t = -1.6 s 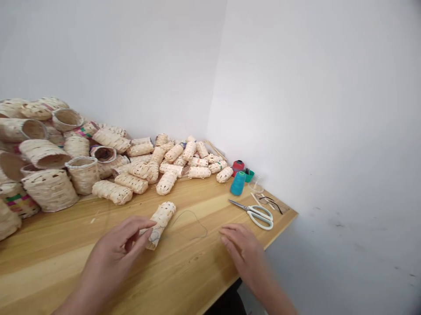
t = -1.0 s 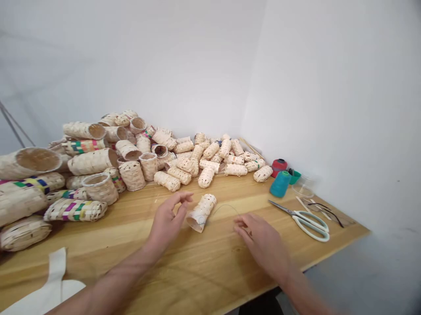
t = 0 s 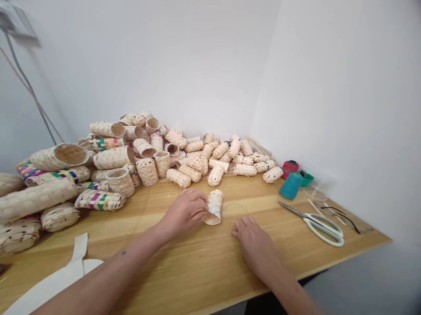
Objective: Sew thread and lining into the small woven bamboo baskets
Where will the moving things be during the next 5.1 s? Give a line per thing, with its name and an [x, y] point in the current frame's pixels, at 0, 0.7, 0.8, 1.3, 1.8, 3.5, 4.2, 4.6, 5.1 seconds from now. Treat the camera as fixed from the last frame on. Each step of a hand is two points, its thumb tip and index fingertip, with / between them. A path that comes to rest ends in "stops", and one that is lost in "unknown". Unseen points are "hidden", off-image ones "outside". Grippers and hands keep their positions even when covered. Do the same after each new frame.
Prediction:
small woven bamboo basket with lining: [214, 207] [206, 213] [205, 216] [216, 214] [217, 224] [215, 213] stops
needle with thin dark thread: [237, 208] [213, 202] [208, 204] [216, 202] [217, 208] [277, 220] [216, 206] stops
left hand: [209, 209]/[208, 214] [206, 199]/[203, 202] [207, 200]/[204, 203] [208, 199]/[205, 204] [220, 213]/[223, 196] [204, 197]/[205, 202] [214, 210]/[217, 214] [212, 211]/[217, 213] [210, 209]/[216, 210]
right hand: [238, 228]/[238, 237] [226, 206]/[219, 206] [214, 211]/[209, 208] [225, 199]/[226, 208] [222, 207]/[220, 214] unknown

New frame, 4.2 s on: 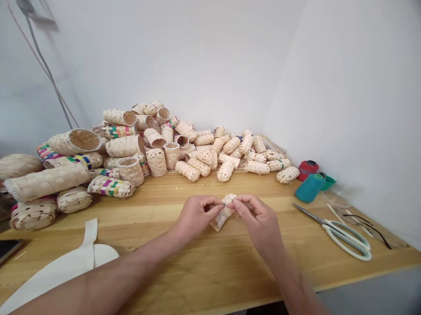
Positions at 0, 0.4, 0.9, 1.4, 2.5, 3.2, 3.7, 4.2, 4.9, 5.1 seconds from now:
right hand: [236, 203]/[232, 206] [234, 210]/[230, 211] [235, 212]/[229, 211] [234, 212]/[228, 210] [234, 213]/[227, 209] [235, 212]/[228, 211] [237, 211]/[233, 213] [235, 212]/[231, 214] stops

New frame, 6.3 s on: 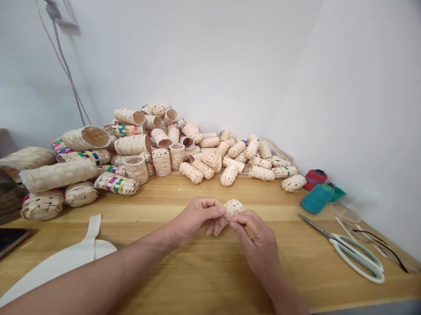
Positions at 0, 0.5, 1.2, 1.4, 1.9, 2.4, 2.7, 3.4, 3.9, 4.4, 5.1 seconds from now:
needle with thin dark thread: [228, 217] [230, 217] [229, 215] [230, 212] [232, 215] [233, 214] [232, 214] [230, 212] [231, 213] [229, 214] [232, 207]
left hand: [230, 209]/[226, 220] [233, 208]/[224, 220] [232, 206]/[223, 216] [228, 202]/[223, 212] [235, 214]/[228, 218] [236, 214]/[229, 221] [233, 210]/[227, 215] [232, 208]/[226, 215] [232, 209]/[227, 215] [232, 209]/[226, 215] [228, 204]/[221, 211]
right hand: [234, 223]/[230, 227] [235, 223]/[231, 229] [236, 220]/[232, 225] [236, 219]/[232, 224] [237, 218]/[232, 221] [242, 215]/[238, 221] [237, 218]/[234, 223] [236, 219]/[232, 221] [236, 219]/[231, 222] [233, 222]/[228, 228] [252, 206]/[246, 211]

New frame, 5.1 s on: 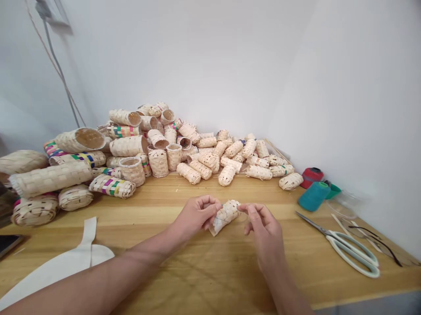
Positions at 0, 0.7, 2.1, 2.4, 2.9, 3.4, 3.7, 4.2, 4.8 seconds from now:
right hand: [250, 205]/[244, 211] [232, 207]/[231, 213] stops

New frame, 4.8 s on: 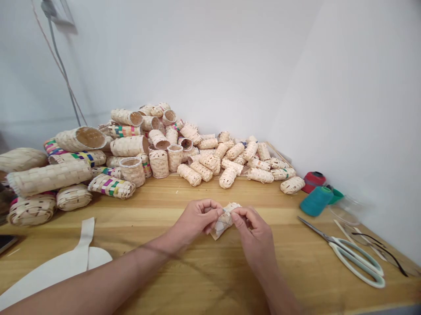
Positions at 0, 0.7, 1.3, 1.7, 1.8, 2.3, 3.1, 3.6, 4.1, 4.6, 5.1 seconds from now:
left hand: [228, 209]/[222, 216] [231, 210]/[224, 216] [225, 210]/[222, 209] [229, 215]/[224, 210] [229, 214]/[224, 210] [231, 219]/[229, 216] [227, 209]/[225, 212] [227, 207]/[223, 213] [227, 207]/[222, 212] [228, 209]/[223, 214] [229, 210]/[225, 211]

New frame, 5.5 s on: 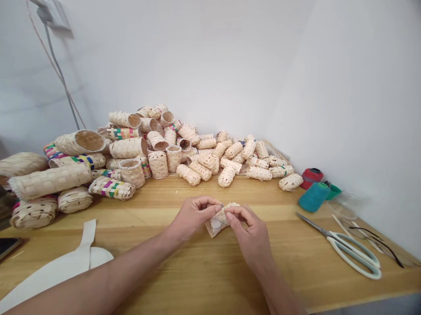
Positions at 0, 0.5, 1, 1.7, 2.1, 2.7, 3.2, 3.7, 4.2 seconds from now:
left hand: [227, 205]/[223, 210] [226, 209]/[223, 211] [226, 209]/[222, 213] [224, 205]/[225, 202] [224, 203]/[219, 211] [220, 200]/[220, 210] [226, 209]/[226, 207] [220, 205]/[223, 203] [230, 216]/[233, 210]
right hand: [229, 213]/[225, 215] [228, 213]/[225, 216] [227, 214]/[224, 217] [229, 212]/[226, 215] [227, 215]/[222, 217] [227, 214]/[222, 216] [229, 213]/[224, 215] [231, 209]/[227, 213] [236, 207]/[234, 211]

